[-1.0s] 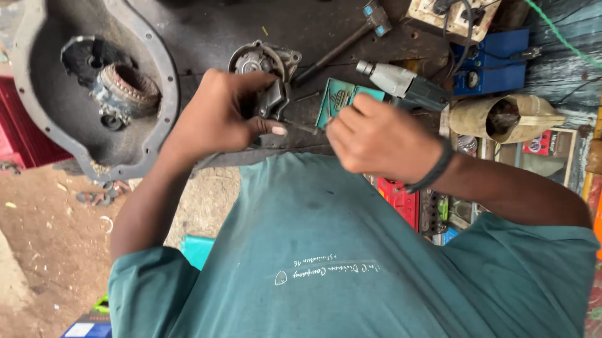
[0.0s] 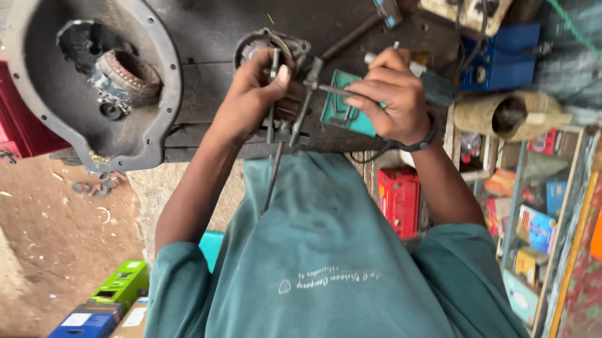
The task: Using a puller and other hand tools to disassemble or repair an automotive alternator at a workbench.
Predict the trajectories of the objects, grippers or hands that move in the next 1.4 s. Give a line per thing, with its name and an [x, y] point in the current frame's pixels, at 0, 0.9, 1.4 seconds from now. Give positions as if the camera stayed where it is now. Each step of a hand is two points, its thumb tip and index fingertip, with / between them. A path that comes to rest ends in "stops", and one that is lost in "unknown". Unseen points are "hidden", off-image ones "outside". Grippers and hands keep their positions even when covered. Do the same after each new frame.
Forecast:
left hand: [289, 75]/[292, 67] [301, 99]/[298, 85] [330, 99]/[318, 75]
right hand: [345, 106]/[350, 93] [337, 90]/[342, 87] [342, 90]/[345, 82]

